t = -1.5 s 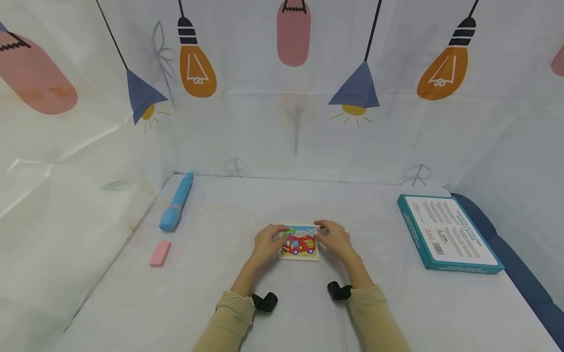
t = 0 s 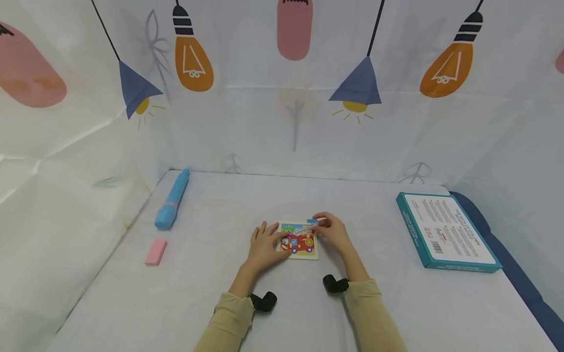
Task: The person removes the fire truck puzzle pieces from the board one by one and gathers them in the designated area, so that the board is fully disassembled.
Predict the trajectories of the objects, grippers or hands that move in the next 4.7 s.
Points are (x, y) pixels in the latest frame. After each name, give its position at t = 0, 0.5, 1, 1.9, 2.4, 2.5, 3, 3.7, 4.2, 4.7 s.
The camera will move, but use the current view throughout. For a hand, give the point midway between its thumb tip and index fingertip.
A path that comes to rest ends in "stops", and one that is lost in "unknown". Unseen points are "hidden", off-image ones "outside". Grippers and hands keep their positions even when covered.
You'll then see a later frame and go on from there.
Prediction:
puzzle piece with sky and mountain: (313, 224) (331, 224) (352, 224) (381, 228) (385, 229) stops
right hand: (315, 225) (336, 225) (358, 225) (388, 229) (394, 231) (395, 231) (378, 223) (337, 222) (319, 224) (305, 229)

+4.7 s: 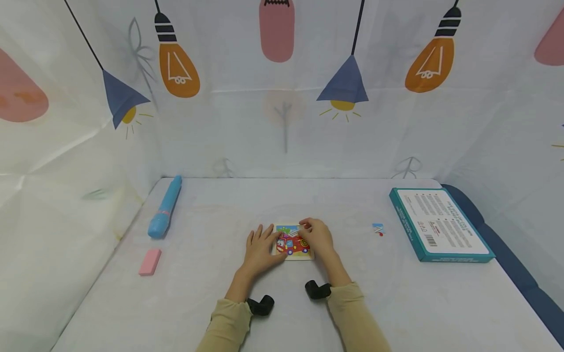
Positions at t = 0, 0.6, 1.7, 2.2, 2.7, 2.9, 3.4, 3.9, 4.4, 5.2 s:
puzzle piece with sky and green tab: (293, 230) (293, 229) (323, 219) (338, 220) (351, 223) (358, 226) (365, 228) stops
right hand: (300, 230) (297, 234) (326, 218) (345, 219) (360, 224) (366, 228) (374, 230) (375, 229) (354, 223) (310, 225)

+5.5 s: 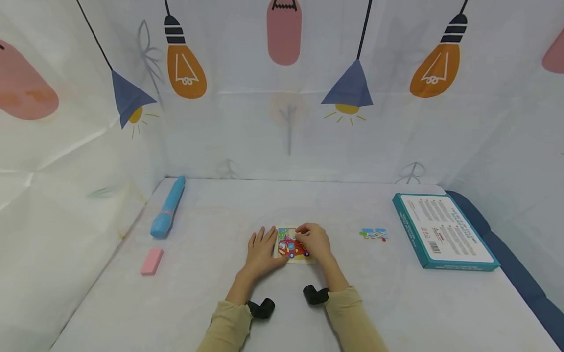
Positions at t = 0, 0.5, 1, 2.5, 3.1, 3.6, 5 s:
puzzle piece with green tree: (284, 233) (283, 232) (285, 229) (350, 230) (355, 231) hidden (357, 232)
right hand: (297, 236) (287, 240) (288, 231) (357, 230) (365, 232) (357, 227) (307, 248)

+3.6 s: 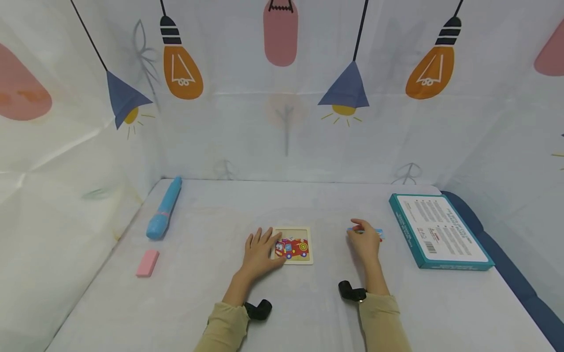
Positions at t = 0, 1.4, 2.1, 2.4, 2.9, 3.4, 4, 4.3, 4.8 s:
red puzzle piece with yellow hose reel: (303, 245) (303, 245) (304, 244) (303, 244) (304, 244) (303, 244) (315, 231) (331, 234) (354, 237)
left hand: (283, 249) (289, 254) (289, 254) (290, 255) (299, 265) unknown
right hand: (354, 227) (305, 249) (305, 245) (305, 244) (305, 245) (306, 244) (320, 233) (336, 232) (359, 238)

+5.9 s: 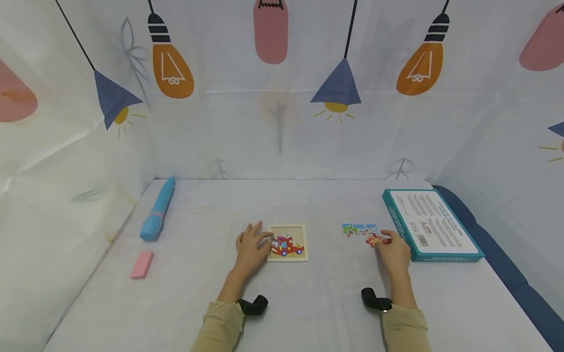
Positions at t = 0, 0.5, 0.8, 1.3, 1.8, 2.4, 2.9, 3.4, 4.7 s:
red puzzle piece with blue window: (285, 242) (285, 242) (285, 242) (285, 242) (285, 242) (285, 242) (285, 242) (287, 242) (318, 235)
right hand: (385, 240) (385, 242) (385, 241) (385, 242) (369, 231) (328, 230) (296, 237) (285, 243) (320, 231)

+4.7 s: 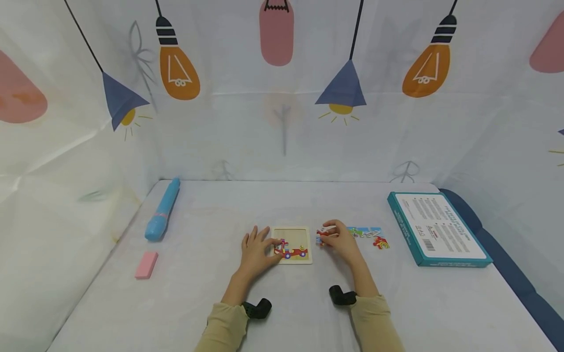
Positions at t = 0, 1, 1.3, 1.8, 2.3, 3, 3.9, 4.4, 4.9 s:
red puzzle piece with blue window: (322, 238) (365, 244) stops
puzzle piece with red truck cab: (280, 245) (280, 245) (280, 245) (280, 245) (280, 245) (280, 245) (280, 245) (289, 235) (319, 235)
right hand: (324, 233) (371, 245) (374, 246) (360, 235) (326, 231) (283, 247) (283, 246) (293, 237) (323, 235)

